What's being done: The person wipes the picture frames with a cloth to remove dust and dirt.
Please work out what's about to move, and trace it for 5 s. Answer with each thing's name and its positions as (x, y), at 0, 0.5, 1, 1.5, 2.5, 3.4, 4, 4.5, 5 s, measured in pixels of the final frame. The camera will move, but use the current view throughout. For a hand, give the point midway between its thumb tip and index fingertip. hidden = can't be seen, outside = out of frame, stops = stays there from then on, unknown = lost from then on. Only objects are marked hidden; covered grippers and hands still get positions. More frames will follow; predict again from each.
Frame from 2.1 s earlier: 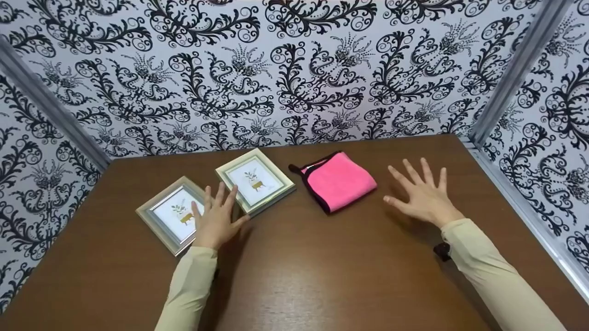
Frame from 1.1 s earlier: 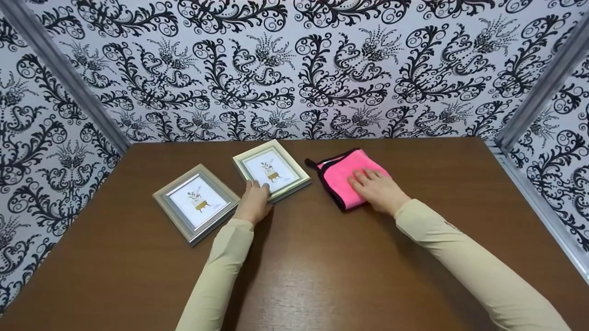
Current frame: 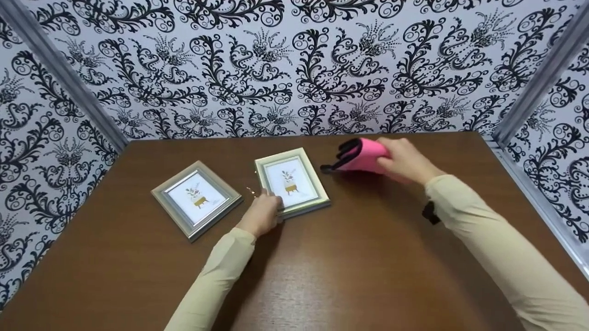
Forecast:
cream picture frame: (291, 184) (314, 195) (350, 216) (357, 220) stops
pink cloth with black trim: (363, 156) (381, 145) (363, 139) (363, 170) (339, 173) (362, 171) (328, 175) (344, 179) (372, 178)
left hand: (280, 216) (299, 230) (327, 251) (332, 251) stops
right hand: (377, 157) (392, 143) (378, 144) (370, 184) (339, 184) (354, 183) (328, 186) (350, 189) (380, 190)

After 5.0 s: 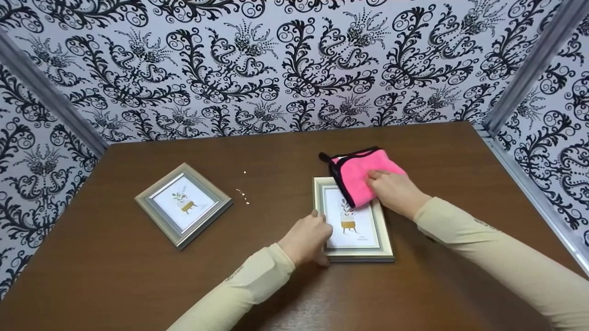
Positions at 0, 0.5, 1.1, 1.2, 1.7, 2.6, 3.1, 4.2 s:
pink cloth with black trim: (365, 175) (350, 174) (330, 177) (336, 177) (364, 176) (372, 216) (372, 229) (367, 209)
right hand: (374, 186) (353, 191) (338, 186) (344, 186) (371, 186) (386, 234) (395, 240) (380, 228)

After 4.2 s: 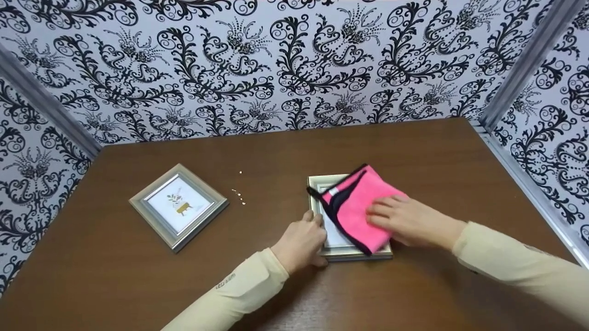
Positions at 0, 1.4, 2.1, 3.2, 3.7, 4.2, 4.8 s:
pink cloth with black trim: (364, 208) (358, 190) (375, 225) (386, 207) (378, 176) (388, 212) (386, 205)
right hand: (377, 227) (372, 207) (392, 247) (385, 201) (374, 176) (386, 219) (386, 205)

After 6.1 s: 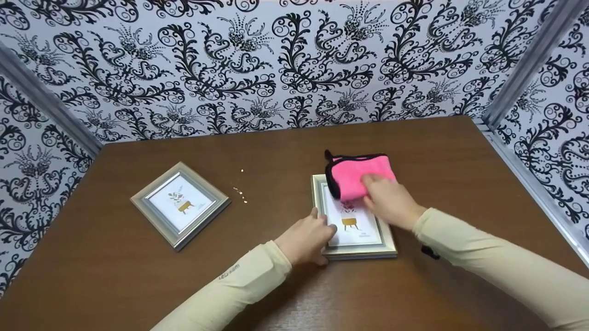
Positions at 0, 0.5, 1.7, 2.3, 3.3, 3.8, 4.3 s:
pink cloth with black trim: (361, 176) (328, 183) (353, 189) (330, 197) (365, 202) (332, 203) (366, 204)
right hand: (364, 189) (329, 200) (353, 214) (344, 224) (375, 224) (336, 227) (378, 229)

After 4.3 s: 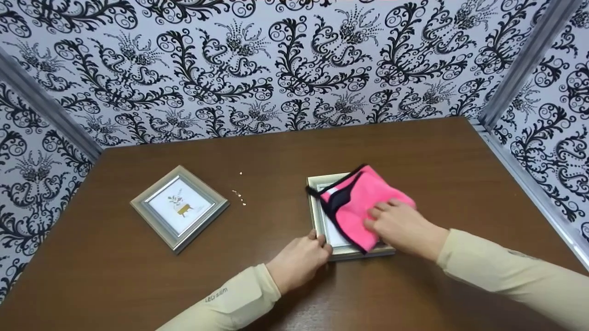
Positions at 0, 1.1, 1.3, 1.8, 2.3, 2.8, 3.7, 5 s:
pink cloth with black trim: (364, 205) (339, 220) (340, 224) (367, 218) (359, 219) (340, 228) (344, 253) (335, 251)
left hand: (324, 259) (300, 203) (307, 183) (316, 184) (319, 184) stops
right hand: (375, 230) (338, 241) (342, 247) (374, 238) (360, 244) (354, 250) (343, 281) (331, 273)

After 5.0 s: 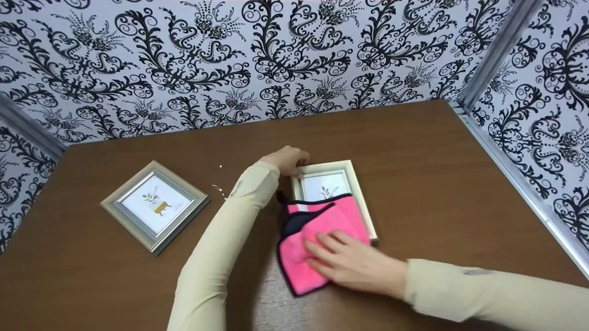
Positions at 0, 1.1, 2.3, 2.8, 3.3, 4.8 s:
pink cloth with black trim: (322, 242) (339, 232) (340, 225) (331, 185) (325, 221) (314, 223)
right hand: (319, 265) (329, 257) (322, 244) (307, 200) (308, 241) (294, 257)

